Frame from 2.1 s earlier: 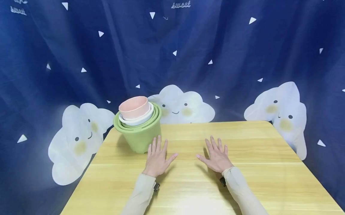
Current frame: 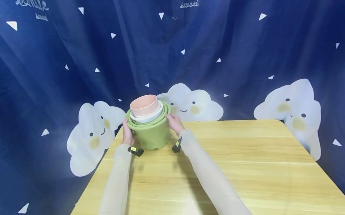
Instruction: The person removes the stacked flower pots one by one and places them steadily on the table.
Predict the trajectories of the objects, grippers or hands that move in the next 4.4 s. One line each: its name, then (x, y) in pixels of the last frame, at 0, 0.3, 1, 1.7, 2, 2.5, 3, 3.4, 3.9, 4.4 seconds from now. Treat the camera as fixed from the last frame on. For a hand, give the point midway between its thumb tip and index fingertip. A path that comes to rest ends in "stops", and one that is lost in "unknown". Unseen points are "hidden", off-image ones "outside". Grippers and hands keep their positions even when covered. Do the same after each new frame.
stack of green flower pots: (150, 129) (152, 129) (161, 130) (173, 133) (176, 134) (178, 136) stops
pink flower pot: (144, 106) (146, 106) (156, 106) (168, 107) (172, 108) (175, 110) stops
white ribbed flower pot: (147, 116) (149, 116) (157, 117) (170, 118) (173, 120) (176, 122) stops
white thick-rimmed flower pot: (148, 120) (150, 120) (158, 121) (170, 122) (174, 124) stops
left hand: (128, 116) (129, 116) (140, 117) (150, 117) (153, 118) (155, 121) stops
right hand: (164, 113) (166, 114) (176, 114) (190, 116) (194, 117) (197, 119) (197, 119) (197, 119) (197, 119) (200, 117)

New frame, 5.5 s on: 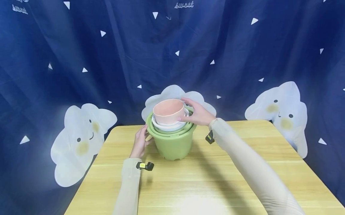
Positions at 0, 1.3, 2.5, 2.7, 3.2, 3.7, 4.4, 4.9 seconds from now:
pink flower pot: (169, 112) (169, 111) (170, 106) (170, 106) (171, 105) (172, 101) (175, 97) (182, 96)
right hand: (179, 108) (177, 115) (178, 106) (178, 106) (179, 103) (182, 99) (185, 95) (193, 93)

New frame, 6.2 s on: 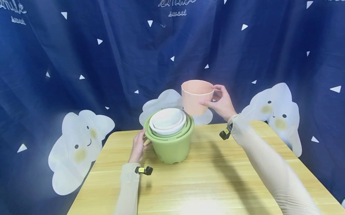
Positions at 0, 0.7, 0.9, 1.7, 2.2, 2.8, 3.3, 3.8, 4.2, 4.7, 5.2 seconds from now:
pink flower pot: (197, 97) (206, 104) (206, 107) (198, 121) (197, 122) (202, 122) (204, 124) stops
right hand: (206, 94) (214, 102) (214, 105) (213, 119) (200, 126) (206, 125) (208, 127) (208, 128) (208, 128) (210, 119) (186, 118)

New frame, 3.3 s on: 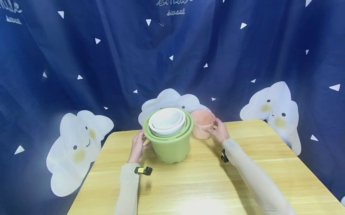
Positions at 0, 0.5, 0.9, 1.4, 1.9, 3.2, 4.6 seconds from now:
right hand: (207, 127) (208, 127) (208, 128) (209, 118) (186, 117) (175, 124) (171, 117)

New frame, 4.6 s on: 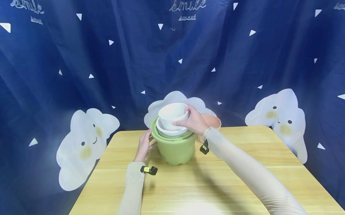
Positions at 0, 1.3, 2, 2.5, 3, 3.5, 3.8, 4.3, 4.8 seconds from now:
white ribbed flower pot: (174, 116) (177, 107) (193, 101) (210, 100) (226, 103) (235, 107) (236, 111) (235, 117) (235, 122)
right hand: (178, 119) (184, 105) (201, 98) (218, 98) (233, 101) (240, 106) (241, 110) (240, 116) (239, 121)

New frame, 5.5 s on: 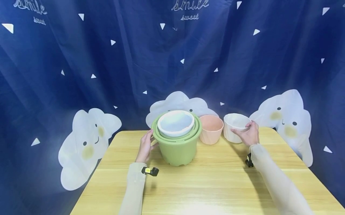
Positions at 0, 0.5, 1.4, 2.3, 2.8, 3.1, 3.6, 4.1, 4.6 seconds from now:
right hand: (240, 129) (240, 131) (240, 132) (233, 118) (204, 122) (197, 122) (188, 125) (183, 128) (183, 131)

